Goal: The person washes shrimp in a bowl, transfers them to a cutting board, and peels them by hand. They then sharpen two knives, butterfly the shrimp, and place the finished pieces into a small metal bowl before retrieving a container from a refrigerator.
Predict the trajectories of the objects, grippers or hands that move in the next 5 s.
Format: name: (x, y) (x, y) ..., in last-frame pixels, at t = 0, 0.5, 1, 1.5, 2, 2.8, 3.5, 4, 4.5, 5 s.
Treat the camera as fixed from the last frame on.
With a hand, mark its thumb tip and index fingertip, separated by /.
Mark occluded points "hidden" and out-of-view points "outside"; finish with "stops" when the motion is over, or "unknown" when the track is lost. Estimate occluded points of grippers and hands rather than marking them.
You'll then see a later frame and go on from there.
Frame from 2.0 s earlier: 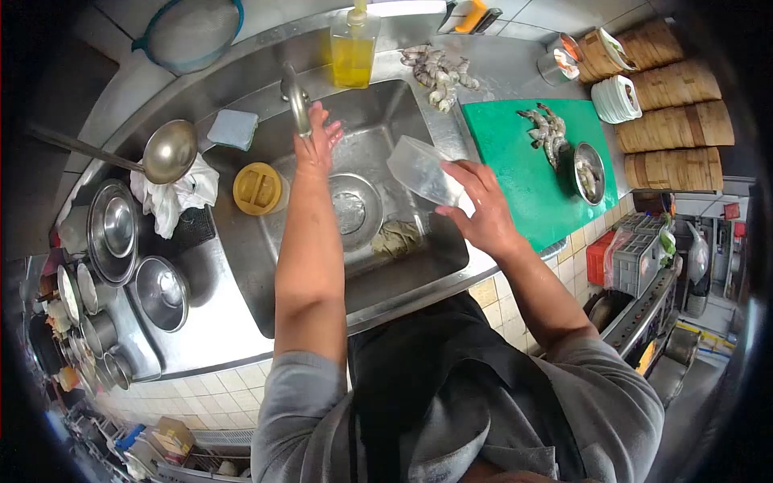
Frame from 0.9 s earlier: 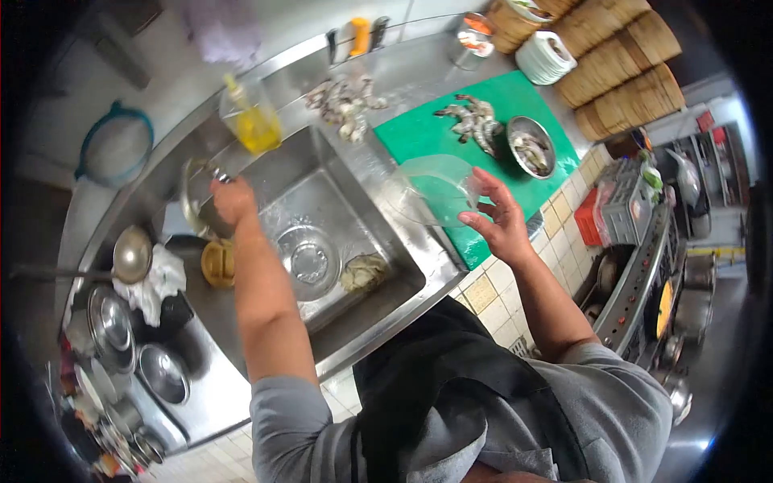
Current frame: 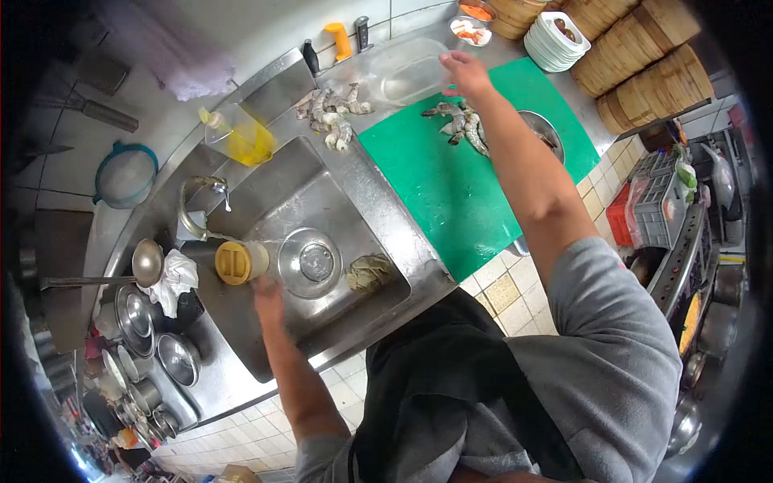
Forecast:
small metal bowl of shrimp: (543, 135) (526, 145) (533, 147) stops
round white plate: hidden hidden (616, 449) (616, 449) (616, 449) (616, 449) (633, 443) (609, 457) (634, 444) (670, 310)
left hand: (277, 281)/(264, 274) (287, 333)/(281, 329) (330, 212)/(323, 203) (501, 218)/(488, 196) (521, 249)/(516, 243) (631, 249)/(628, 241) (607, 289)/(600, 281) (606, 291)/(598, 284) (577, 288)/(568, 282) (532, 288)/(520, 285)
right hand: (438, 57)/(446, 57) (557, 125)/(557, 121) (539, 329)/(537, 332) (578, 365)/(574, 365) (667, 379)/(666, 376) (621, 449)/(619, 451) (638, 439)/(635, 441) (608, 468)/(604, 468) (643, 450)/(642, 452) (683, 321)/(684, 312)

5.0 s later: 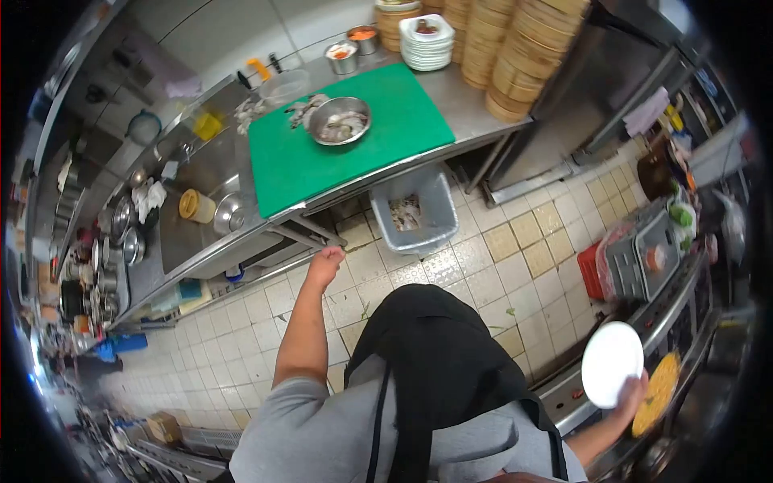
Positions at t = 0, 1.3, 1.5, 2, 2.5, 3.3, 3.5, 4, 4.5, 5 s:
round white plate: (612, 365) (329, 95) stops
yellow-handled knife: (258, 69) (258, 69) (258, 69) (257, 67) (243, 40) (193, 178) (196, 209) (193, 235) (185, 232) (219, 191)
black-handled knife: (243, 80) (243, 80) (243, 80) (243, 80) (243, 80) (243, 80) (243, 80) (263, 69) (240, 4) (259, 132)
left hand: (346, 256)/(343, 255) (223, 227)/(221, 224) (228, 224)/(226, 221) (229, 225)/(226, 225) (229, 225)/(226, 226) (209, 175)/(214, 176) (205, 208)/(210, 211) (200, 236)/(206, 239) (188, 247)/(195, 246) (217, 214)/(227, 212)
right hand: (630, 383)/(635, 370) (368, 123)/(377, 114) (370, 105)/(373, 93) (255, 69)/(265, 64) (248, 12)/(258, 7) (237, 117)/(241, 118) (251, 85)/(259, 79) (264, 65)/(280, 59) outside (296, 144)/(298, 135)

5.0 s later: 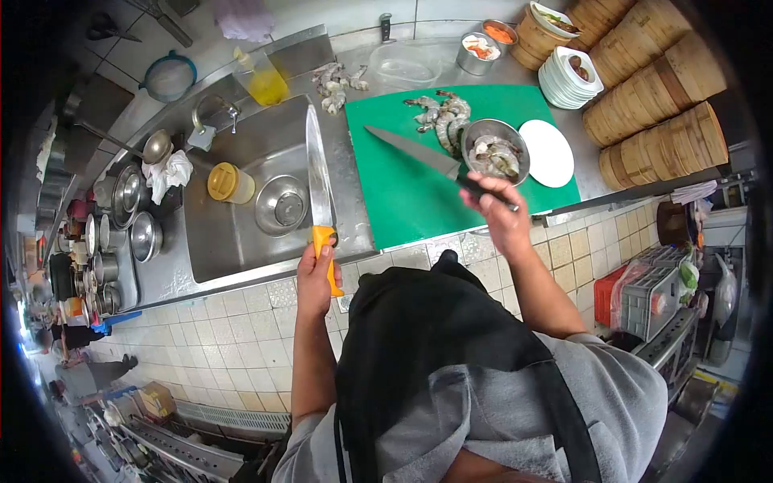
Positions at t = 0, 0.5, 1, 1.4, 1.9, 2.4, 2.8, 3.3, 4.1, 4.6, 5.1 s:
yellow-handled knife: (321, 208) (350, 204) (370, 195) (325, 153) (331, 144) (342, 130) (351, 145) (345, 141) (338, 133) (347, 136) (308, 130)
black-handled knife: (440, 163) (452, 182) (441, 136) (433, 170) (418, 159) (418, 139) (433, 163) (423, 143) (463, 114) (457, 120) (462, 108)
left hand: (324, 247)/(333, 240) (360, 239)/(354, 237) (332, 228)/(317, 223) (259, 181)/(246, 181) (260, 165)/(251, 169) (266, 152)/(256, 161) (270, 156)/(262, 158) (268, 154)/(259, 159) (260, 153)/(252, 154) (272, 151)/(261, 158) (293, 188)/(281, 188)
right hand: (486, 197)/(484, 181) (480, 216)/(479, 208) (490, 197)/(495, 204) (489, 182)/(507, 184) (485, 157)/(507, 156) (488, 151)/(507, 147) (494, 155)/(515, 151) (492, 153)/(512, 151) (483, 170)/(498, 185) (491, 164)/(501, 171) (511, 154)/(521, 156)

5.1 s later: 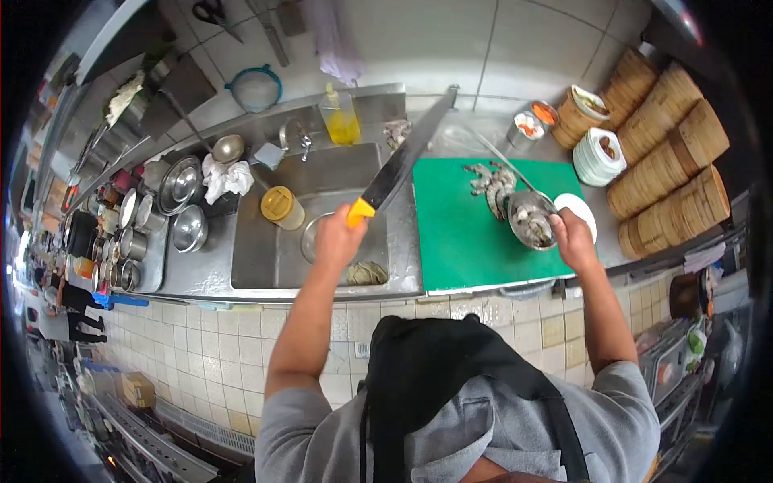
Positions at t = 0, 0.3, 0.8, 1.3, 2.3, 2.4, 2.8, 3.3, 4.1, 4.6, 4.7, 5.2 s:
small metal bowl of shrimp: (533, 220) (533, 220) (533, 220) (533, 220) (533, 220) (535, 209) (543, 182) stops
yellow-handled knife: (391, 173) (430, 219) (393, 242) (401, 244) (405, 233) stops
black-handled knife: (519, 176) (454, 223) (577, 237) (571, 212) (587, 227) (588, 225) (589, 229) (540, 262) (544, 265) (536, 267) (539, 265) (501, 261)
peeled raw shrimp: hidden hidden hidden hidden hidden hidden hidden hidden (475, 201) (485, 206) (479, 208) (468, 226)
left hand: (370, 219)/(358, 217) (423, 277)/(407, 276) (401, 271)/(389, 270) (409, 269)/(398, 255) (514, 236)/(516, 211) (522, 232)/(523, 213) (502, 177)/(496, 160) (401, 140)/(387, 136) (465, 210)/(460, 195) (471, 216)/(470, 203) (467, 223)/(464, 212) (461, 244)/(451, 241)
right hand: (550, 218)/(557, 220) (497, 252)/(508, 246) (565, 268)/(563, 279) (551, 233)/(556, 234) (567, 254)/(569, 259) (570, 255)/(572, 260) (578, 279)/(581, 278) (553, 306)/(559, 307) (559, 299)/(558, 299) (557, 295)/(553, 293) (557, 293)/(553, 282) (521, 293)/(519, 274)

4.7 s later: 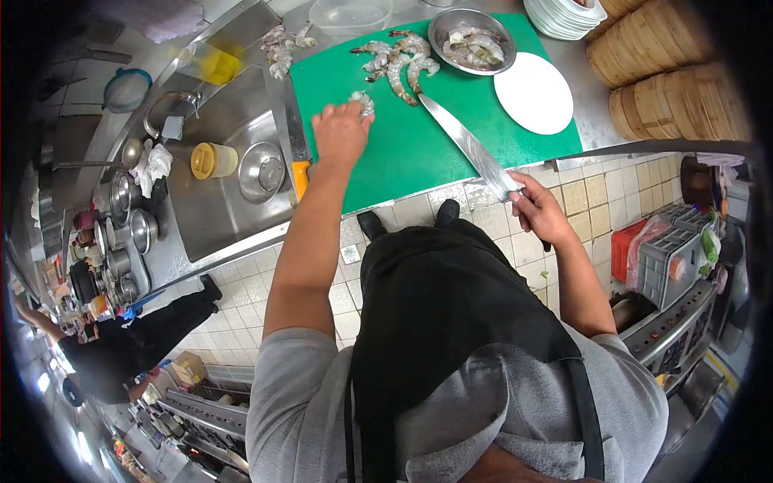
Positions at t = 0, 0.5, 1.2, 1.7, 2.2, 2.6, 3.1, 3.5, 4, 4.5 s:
black-handled knife: (479, 157) (421, 159) (416, 160) (415, 168) (406, 163) (398, 166) (420, 206) (458, 193) (403, 192) (445, 177)
peeled raw shrimp: (362, 103) (344, 135) (344, 135) (357, 129) (356, 132) (356, 134) (355, 137) (348, 138) (329, 137) (363, 131)
left hand: (368, 120)/(360, 108) (364, 149)/(352, 148) (357, 170)/(334, 138) (385, 172)/(359, 129) unknown
right hand: (511, 196)/(505, 179) (455, 200)/(452, 172) (449, 202)/(446, 173) (449, 206)/(442, 178) (439, 199)/(431, 173) (430, 200)/(422, 174) (466, 239)/(452, 212) (495, 237)/(488, 207) (453, 223)/(438, 195) (493, 222)/(485, 192)

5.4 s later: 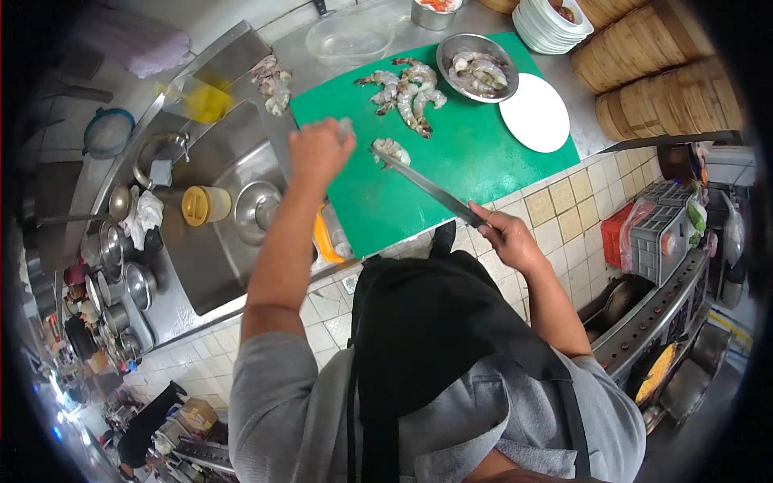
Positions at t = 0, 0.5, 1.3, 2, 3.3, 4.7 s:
black-handled knife: (437, 194) (424, 201) (406, 203) (428, 244) (430, 231) (388, 224)
peeled raw shrimp: (344, 128) (367, 179) (364, 177) (363, 176) (363, 179) (347, 181)
left hand: (350, 138)/(333, 132) (382, 198)/(355, 166) unknown
right hand: (482, 229)/(472, 204) (466, 238)/(456, 213) (438, 232)/(428, 209) (469, 268)/(454, 246) (477, 263)/(465, 238) (446, 254)/(424, 230)

